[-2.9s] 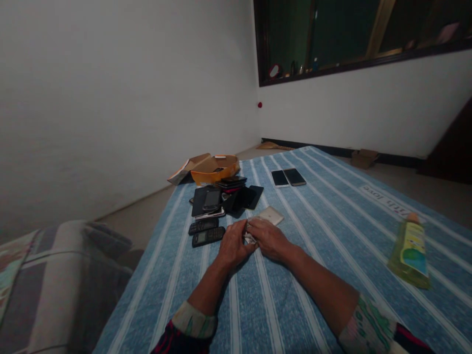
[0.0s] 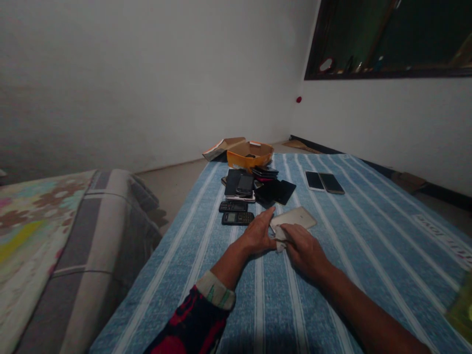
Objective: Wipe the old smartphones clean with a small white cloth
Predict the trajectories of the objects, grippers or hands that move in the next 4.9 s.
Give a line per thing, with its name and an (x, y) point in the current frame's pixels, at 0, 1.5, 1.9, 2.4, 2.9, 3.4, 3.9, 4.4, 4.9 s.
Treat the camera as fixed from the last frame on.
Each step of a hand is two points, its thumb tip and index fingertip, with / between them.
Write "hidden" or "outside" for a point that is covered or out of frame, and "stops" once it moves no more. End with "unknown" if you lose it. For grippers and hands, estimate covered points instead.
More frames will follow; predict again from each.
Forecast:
small white cloth: (281, 237) (276, 224) (277, 223) (286, 218) (281, 223) (277, 225) (281, 221) stops
left hand: (279, 247)/(276, 208) (279, 242)/(280, 215) (279, 241)/(280, 213) (279, 244)/(278, 213) (280, 244)/(280, 215) (279, 242)/(281, 219) (280, 243)/(281, 222) stops
right hand: (290, 240)/(277, 228) (283, 235)/(271, 228) (285, 230)/(272, 226) (293, 221)/(285, 219) (289, 233)/(278, 230) (287, 234)/(272, 227) (287, 231)/(277, 230) stops

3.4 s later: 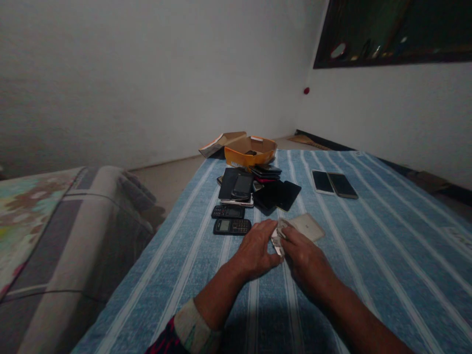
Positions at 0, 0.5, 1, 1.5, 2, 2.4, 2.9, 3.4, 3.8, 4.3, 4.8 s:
small white cloth: (279, 236) (283, 230) (283, 232) (283, 231) (284, 230) (283, 231) (285, 231) (283, 230) (311, 226) (308, 230) (300, 225)
right hand: (290, 248)/(273, 238) (290, 243)/(279, 240) (289, 242)/(278, 238) (290, 242)/(280, 238) (288, 241)/(279, 238) (290, 240)/(281, 239) (290, 240)/(281, 239) (289, 242)/(280, 238) (314, 224)/(311, 215) (311, 225)/(310, 218) (309, 233)/(296, 231)

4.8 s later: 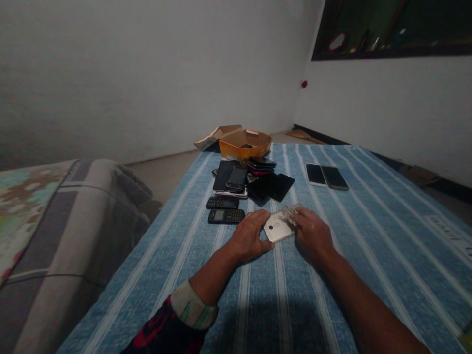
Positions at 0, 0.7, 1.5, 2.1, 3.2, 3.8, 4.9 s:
small white cloth: (291, 215) (295, 212) (283, 218) (285, 215) (276, 222) stops
right hand: (299, 222)/(286, 221) (297, 221)/(293, 223) (289, 224)/(284, 230) (294, 225)/(283, 224) (282, 228)/(278, 232) stops

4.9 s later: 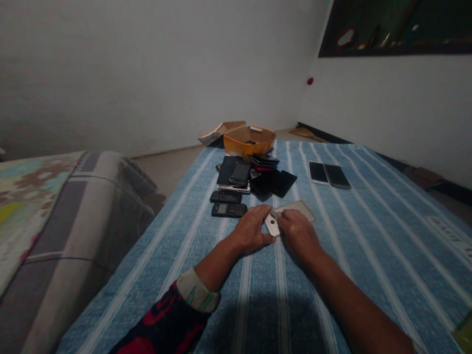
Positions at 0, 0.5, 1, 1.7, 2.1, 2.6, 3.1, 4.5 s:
small white cloth: (276, 214) (271, 220) (268, 217) (267, 214) (270, 204) (270, 202) hidden hidden
left hand: (274, 240)/(276, 213) (273, 239)/(274, 206) (272, 237)/(273, 204) (273, 238)/(273, 202) stops
right hand: (281, 223)/(280, 228) (275, 226)/(273, 230) (271, 226)/(269, 230) (269, 223)/(266, 225) (270, 213)/(268, 214) (268, 212)/(266, 214) (265, 214)/(261, 211) (266, 214)/(262, 212)

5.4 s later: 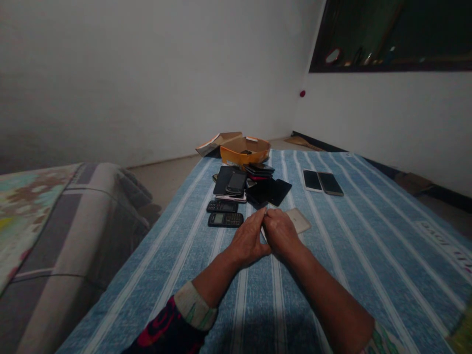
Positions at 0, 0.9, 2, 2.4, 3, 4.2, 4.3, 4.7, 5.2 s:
small white cloth: hidden hidden hidden (279, 210) (276, 211) (271, 211) (278, 209) (274, 210) (270, 210)
right hand: (266, 222)/(262, 221) (266, 225)/(261, 223) (269, 224)/(265, 224) (283, 216)/(280, 218) (278, 218)/(276, 221) (274, 217)/(273, 221) (279, 215)/(278, 219) (275, 217)/(274, 221) (271, 218)/(268, 220)

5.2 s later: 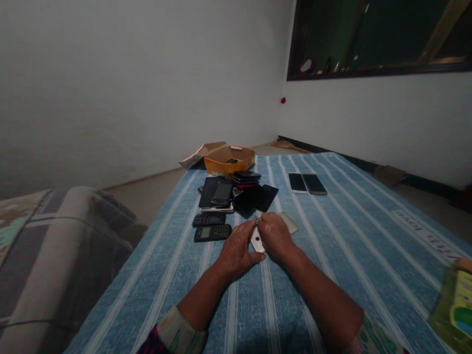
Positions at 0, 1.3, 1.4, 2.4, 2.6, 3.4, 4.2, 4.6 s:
small white cloth: (259, 218) (270, 214) (273, 212) (277, 213) (274, 217) (266, 220) (279, 214) (283, 211)
left hand: (262, 255)/(261, 221) (260, 255)/(258, 225) (260, 255)/(258, 225) (262, 256)/(261, 231) stops
right hand: (261, 226)/(259, 228) (274, 220)/(271, 223) (278, 219)/(274, 221) (281, 221)/(277, 222) (276, 225)/(272, 225) (267, 228)/(266, 229) (281, 220)/(278, 222) (289, 217)/(280, 213)

